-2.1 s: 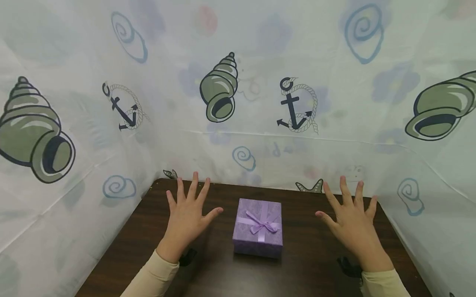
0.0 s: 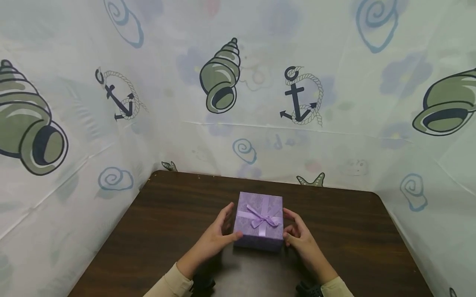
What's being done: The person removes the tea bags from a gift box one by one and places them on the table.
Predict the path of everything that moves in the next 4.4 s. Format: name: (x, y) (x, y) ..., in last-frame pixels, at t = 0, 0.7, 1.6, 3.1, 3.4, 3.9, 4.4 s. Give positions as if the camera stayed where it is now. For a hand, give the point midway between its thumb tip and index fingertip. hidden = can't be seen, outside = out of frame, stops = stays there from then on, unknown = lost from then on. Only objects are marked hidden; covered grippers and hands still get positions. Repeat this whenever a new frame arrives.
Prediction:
purple gift box lid with bow: (259, 218) (259, 217) (259, 215) (245, 200) (231, 199) (211, 197) (197, 197)
left hand: (231, 217) (235, 220) (235, 220) (219, 208) (204, 207) (183, 206) (170, 207)
right hand: (275, 219) (275, 224) (276, 225) (262, 208) (248, 206) (227, 205) (214, 210)

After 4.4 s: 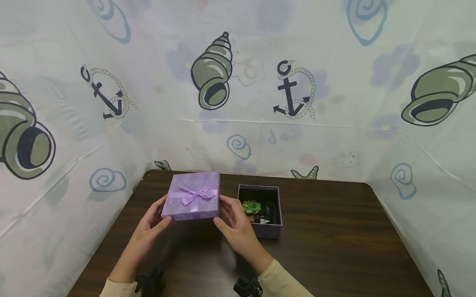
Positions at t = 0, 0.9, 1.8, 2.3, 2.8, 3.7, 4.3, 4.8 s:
purple gift box lid with bow: (193, 196) (195, 205) (198, 209) stops
left hand: (165, 206) (170, 212) (176, 216) (176, 215) (178, 215) (177, 208) (209, 196) (229, 195)
right hand: (210, 207) (209, 225) (210, 226) (207, 230) (208, 230) (208, 229) (231, 205) (246, 194)

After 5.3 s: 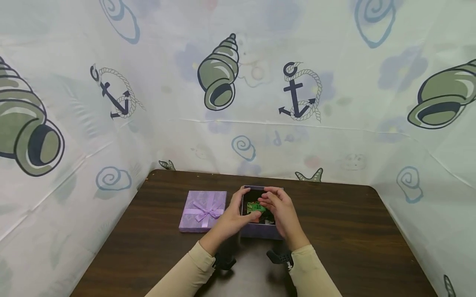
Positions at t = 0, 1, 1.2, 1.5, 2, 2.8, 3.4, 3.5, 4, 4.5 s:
green and yellow tea bag: (255, 207) (256, 207) (255, 206) (255, 203) (253, 203) (253, 207) (256, 202) (257, 202) (265, 200) (288, 198)
right hand: (258, 191) (259, 195) (257, 195) (256, 195) (254, 198) (249, 202) (254, 194) (254, 193) (262, 191) (282, 188)

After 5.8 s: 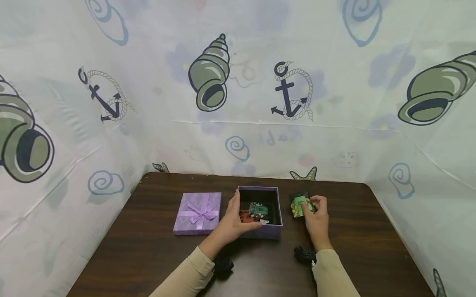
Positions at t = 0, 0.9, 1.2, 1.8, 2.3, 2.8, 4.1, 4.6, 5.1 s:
right hand: (301, 199) (297, 201) (295, 202) (293, 203) (290, 204) (306, 202) (259, 200) (245, 206) (246, 208)

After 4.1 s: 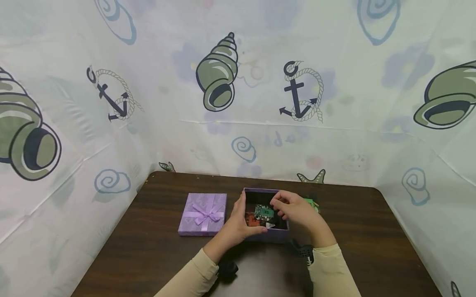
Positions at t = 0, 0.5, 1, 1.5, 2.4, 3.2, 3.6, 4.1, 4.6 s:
teal patterned tea bag: (264, 212) (262, 214) (259, 213) (258, 213) (258, 214) (257, 219) (258, 218) (256, 215) (257, 212)
right hand: (266, 203) (251, 208) (252, 210) (253, 212) (253, 215) (255, 219) (255, 218) (254, 209) (254, 204)

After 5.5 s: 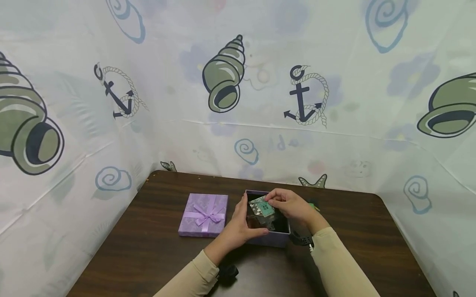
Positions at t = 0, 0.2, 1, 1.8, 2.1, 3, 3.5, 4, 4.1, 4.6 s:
teal patterned tea bag: (262, 209) (261, 207) (270, 204) (281, 203) (288, 205) (330, 205) (339, 208) (339, 211) stops
right hand: (260, 201) (259, 204) (267, 202) (278, 200) (285, 201) (327, 201) (334, 203) (335, 209) stops

